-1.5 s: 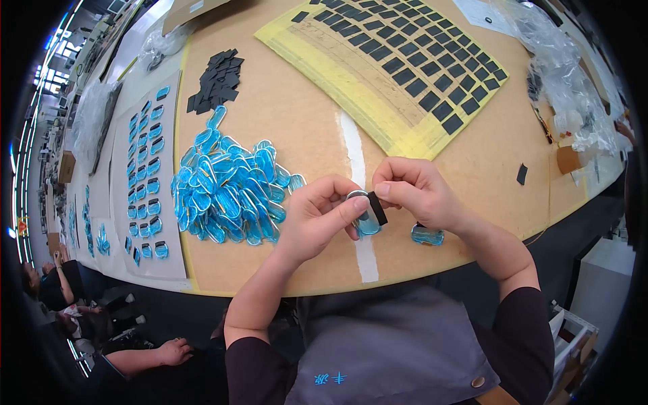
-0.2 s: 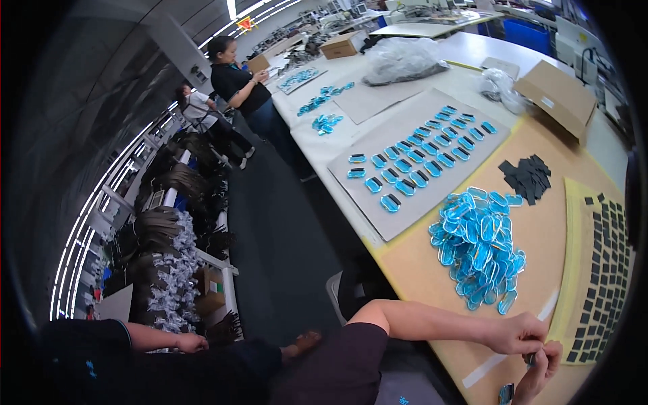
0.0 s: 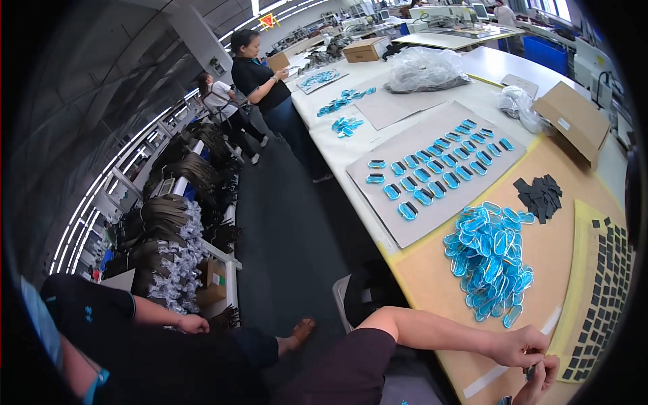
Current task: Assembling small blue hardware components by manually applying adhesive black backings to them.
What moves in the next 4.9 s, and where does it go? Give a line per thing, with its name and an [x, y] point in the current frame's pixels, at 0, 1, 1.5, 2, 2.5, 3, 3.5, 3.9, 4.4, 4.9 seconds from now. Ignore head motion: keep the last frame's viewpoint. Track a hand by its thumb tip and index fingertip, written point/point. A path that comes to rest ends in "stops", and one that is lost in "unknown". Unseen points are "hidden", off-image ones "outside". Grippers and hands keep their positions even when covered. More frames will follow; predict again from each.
blue oval buckle with black tab: [530, 373] [381, 150] [390, 154] [394, 155] stops
blue oval buckle: [512, 316] [512, 316] [512, 316] [512, 316] [512, 316] [523, 320] [532, 350] [536, 350] [529, 359] [540, 348]
left hand: [537, 358]/[529, 358] [379, 142]/[378, 145] [381, 155]/[377, 150] [387, 153]/[391, 150] [515, 289]/[525, 288] [516, 315]/[524, 309] [543, 339]/[536, 343] [545, 331]/[539, 341] [541, 338]/[533, 355] [536, 350]/[542, 347]
right hand: [543, 364]/[541, 363] [547, 349]/[543, 351] [563, 352]/[559, 354] [567, 354]/[565, 354] [561, 357]/[559, 356] [540, 355]/[539, 355] [540, 356]/[536, 356] [545, 357]/[541, 355] [538, 363]/[541, 356] [538, 359]/[541, 355]

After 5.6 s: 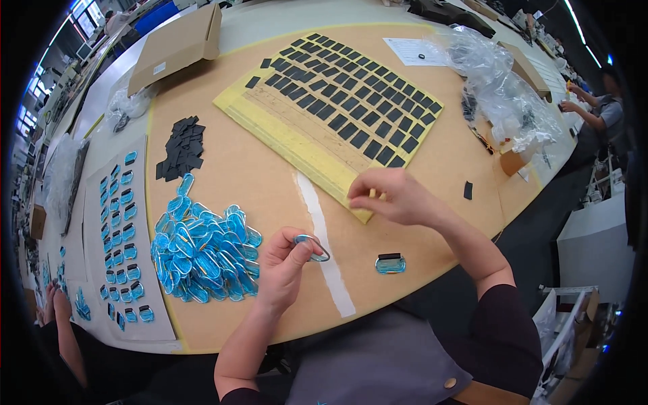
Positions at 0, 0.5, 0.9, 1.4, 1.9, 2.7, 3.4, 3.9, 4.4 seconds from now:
blue oval buckle: [312, 248] [314, 239] [310, 240] [314, 236] [317, 237] [313, 234] [315, 238] [328, 257] [336, 256]
black adhesive strip: [396, 163] [394, 173] [386, 177] [342, 210] [331, 220] [318, 225] [315, 235] [329, 257] [334, 253]
black adhesive strip: [409, 145] [413, 152] [416, 157] stops
left hand: [306, 244]/[309, 242] [308, 234]/[310, 234] [308, 235]/[311, 231] [311, 235]/[315, 218] [314, 236]/[318, 216] [311, 234]/[313, 212] [315, 236]/[317, 215] [326, 264]/[325, 251] [329, 265]/[327, 256]
right hand: [359, 206]/[359, 198] [409, 177]/[409, 169] [396, 179]/[396, 181] [346, 203]/[353, 208] [336, 224]/[339, 221] [330, 229]/[327, 226] [332, 240]/[327, 234] [342, 255]/[335, 249] [350, 258]/[341, 241]

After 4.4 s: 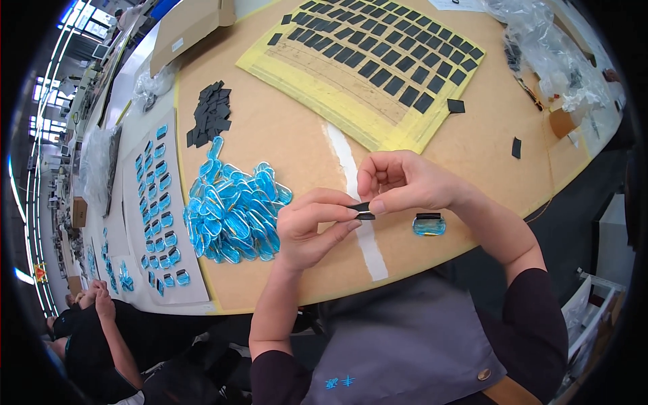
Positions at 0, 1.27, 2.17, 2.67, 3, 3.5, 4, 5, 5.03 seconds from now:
blue oval buckle: [362, 214] [354, 201] [352, 205] [352, 207] [352, 207] [354, 208] [354, 210] [352, 219] [352, 219]
black adhesive strip: [361, 211] [355, 197] [352, 192] [349, 192] [348, 191] [348, 192] [350, 192] [356, 203] [356, 203]
left hand: [356, 224]/[351, 214] [342, 209]/[338, 199] [343, 206]/[336, 196] [341, 204]/[333, 197] [342, 204]/[332, 196] [340, 202]/[331, 197] [340, 203]/[332, 197] [350, 214]/[340, 211] [350, 213]/[340, 210]
right hand: [377, 216]/[367, 197] [363, 209]/[363, 196] [362, 201]/[361, 193] [362, 199]/[357, 191] [362, 196]/[357, 189] [363, 197]/[358, 189] [363, 198]/[361, 192] [364, 213]/[361, 199] [364, 213]/[360, 199]

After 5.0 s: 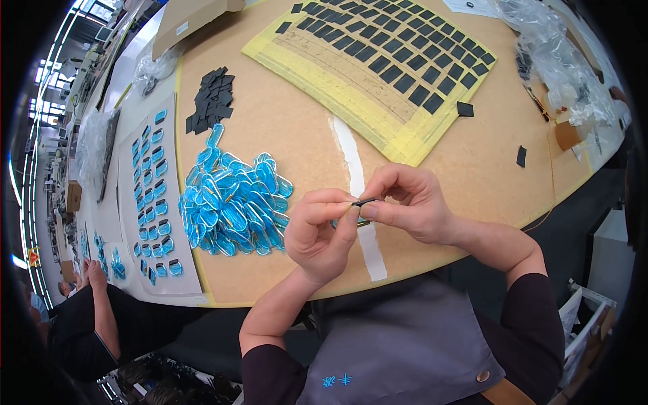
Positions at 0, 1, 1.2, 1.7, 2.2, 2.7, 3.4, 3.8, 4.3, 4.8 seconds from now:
blue oval buckle: [357, 218] [366, 207] [365, 208] [367, 208] [370, 207] [370, 209] [368, 211] [369, 214] [366, 210] [360, 190]
black adhesive strip: [362, 201] [370, 192] [371, 191] [373, 192] [373, 191] [374, 192] [373, 195] [373, 198] [365, 197] [358, 176]
left hand: [355, 212]/[345, 208] [356, 207]/[349, 199] [356, 207]/[348, 199] [357, 208]/[349, 200] [360, 206]/[357, 190] [359, 205]/[357, 192] [357, 207]/[356, 198] [358, 208]/[356, 200] [357, 205]/[353, 193] [353, 193]/[353, 183]
right hand: [370, 212]/[367, 198] [375, 200]/[376, 189] [372, 202]/[367, 190] [373, 202]/[369, 190] [376, 199]/[374, 190] [376, 200]/[375, 192] [375, 203]/[373, 194] [375, 205]/[372, 196] [374, 202]/[369, 193] [378, 180]/[370, 174]

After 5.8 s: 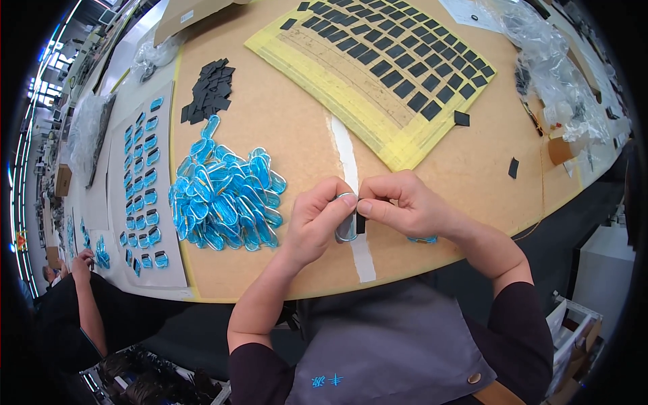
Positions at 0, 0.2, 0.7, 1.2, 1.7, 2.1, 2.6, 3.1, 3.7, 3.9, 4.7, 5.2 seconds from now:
blue oval buckle: [346, 219] [350, 224] [347, 224] [348, 222] [345, 221] [349, 228] [350, 230] [344, 208] [343, 195] [353, 197] [350, 203] [360, 211]
black adhesive strip: [360, 220] [366, 224] [359, 220] [359, 216] [355, 215] [360, 225] [364, 231] [358, 206] [355, 205] [366, 208] [360, 211] [353, 210]
left hand: [350, 197]/[352, 209] [354, 200]/[357, 215] [344, 199]/[349, 212] [340, 194]/[348, 209] [338, 192]/[344, 206] [344, 198]/[350, 213] [351, 203]/[356, 218] [339, 195]/[346, 196] [343, 217]/[340, 213] [352, 221]/[351, 218] [347, 221]/[340, 215] [351, 212]/[344, 201]
right hand: [366, 208]/[374, 216] [366, 213]/[378, 224] [367, 216]/[383, 225] [362, 221]/[380, 228] [361, 220]/[377, 226] [362, 224]/[382, 228] [365, 223]/[382, 233] [370, 221]/[376, 219] [372, 214]/[370, 210] [368, 213]/[366, 216] [388, 198]/[381, 203] [367, 224]/[369, 207]

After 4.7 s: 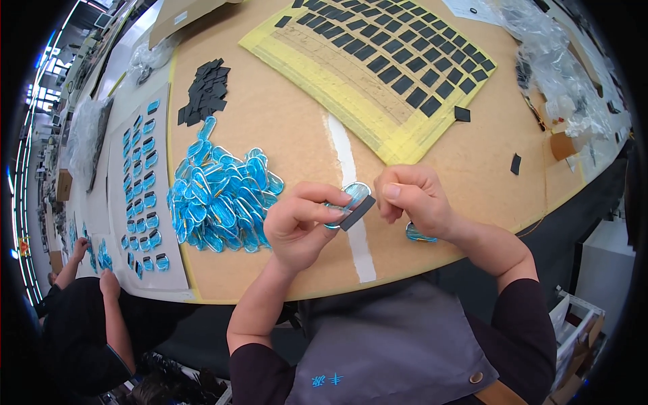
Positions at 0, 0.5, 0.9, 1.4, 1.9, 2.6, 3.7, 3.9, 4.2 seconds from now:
blue oval buckle: [347, 205] [358, 212] [353, 200] [351, 196] [336, 186] [345, 190] [348, 202] [352, 209] [344, 209]
black adhesive strip: [357, 213] [350, 212] [352, 194] [351, 185] [352, 189] [361, 191] [359, 196] [364, 207] [356, 205]
left hand: [345, 223]/[337, 217] [348, 213]/[341, 202] [346, 207]/[342, 199] [338, 194]/[336, 189] [342, 211]/[343, 203] [347, 213]/[349, 203] [337, 198]/[342, 186] [338, 195]/[346, 185] [341, 200]/[345, 187]
right hand: [386, 199]/[378, 204] [365, 226]/[366, 209] [370, 205]/[376, 197] [372, 190]/[377, 186] [367, 193]/[355, 187] [361, 210]/[369, 214] [367, 196]/[360, 193] [369, 193]/[360, 202] [360, 216]/[358, 207]

